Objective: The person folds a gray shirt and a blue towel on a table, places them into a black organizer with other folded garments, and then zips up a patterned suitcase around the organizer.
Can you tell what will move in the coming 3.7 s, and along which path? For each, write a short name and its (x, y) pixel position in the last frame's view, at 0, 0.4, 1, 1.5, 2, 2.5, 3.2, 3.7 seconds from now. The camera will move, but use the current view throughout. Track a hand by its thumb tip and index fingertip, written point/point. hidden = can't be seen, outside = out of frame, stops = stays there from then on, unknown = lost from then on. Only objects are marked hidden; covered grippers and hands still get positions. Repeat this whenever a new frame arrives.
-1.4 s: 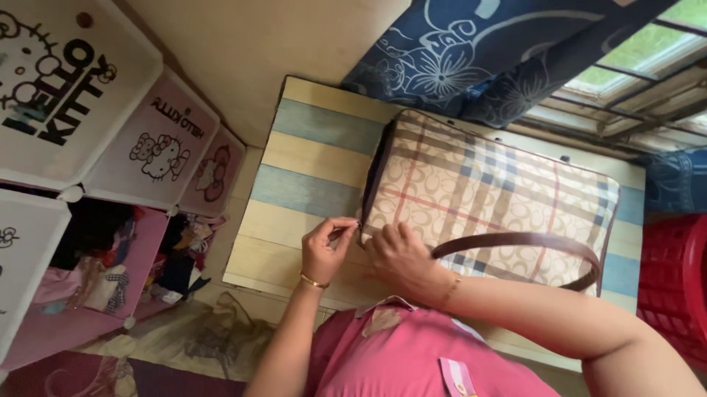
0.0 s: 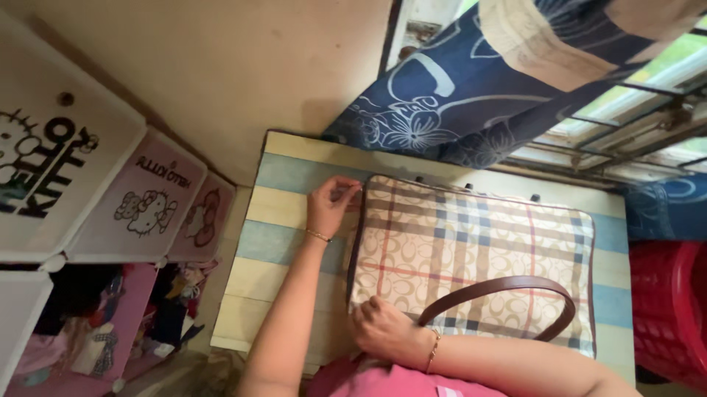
beige plaid patterned suitcase: (473, 268) (482, 274) (498, 294) (480, 283) (475, 279) (498, 295) (467, 276) (466, 269)
left hand: (356, 187)/(356, 186) (378, 208)/(369, 190) outside/(421, 379) (436, 273)/(417, 239) (433, 278)/(394, 225) (447, 395)/(460, 366) (410, 233)/(403, 199) (408, 228)/(399, 195)
right hand: (364, 331)/(366, 320) (373, 355)/(391, 347) outside (529, 270)/(535, 253) (546, 293)/(605, 273) (566, 385)/(550, 379) (552, 267)/(570, 239) (557, 264)/(573, 236)

